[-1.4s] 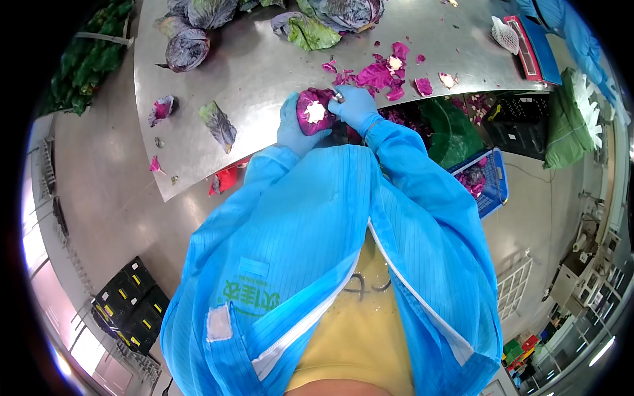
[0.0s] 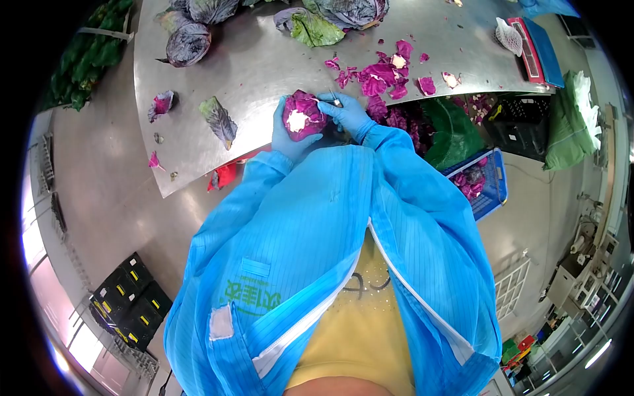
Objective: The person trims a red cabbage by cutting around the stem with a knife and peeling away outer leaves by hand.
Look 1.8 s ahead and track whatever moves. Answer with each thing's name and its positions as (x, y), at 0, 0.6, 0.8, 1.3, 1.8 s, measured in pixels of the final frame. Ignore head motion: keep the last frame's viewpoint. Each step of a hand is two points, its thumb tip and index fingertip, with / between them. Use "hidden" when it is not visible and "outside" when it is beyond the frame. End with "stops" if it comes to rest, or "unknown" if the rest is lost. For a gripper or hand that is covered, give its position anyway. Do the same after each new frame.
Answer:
kitchen knife: (330, 101) (327, 100) (345, 90) (369, 99) (324, 93)
purple cabbage leaf piece: hidden hidden (326, 105) (365, 86) (360, 86)
left hand: (322, 139)/(285, 99) (322, 139)/(284, 102) (321, 137)/(282, 102) (321, 133)/(281, 99) (314, 126)/(277, 100)
right hand: (318, 103)/(318, 103) (323, 101)/(328, 105) (335, 103)/(333, 108) (366, 95)/(378, 79) (324, 119)/(330, 107)

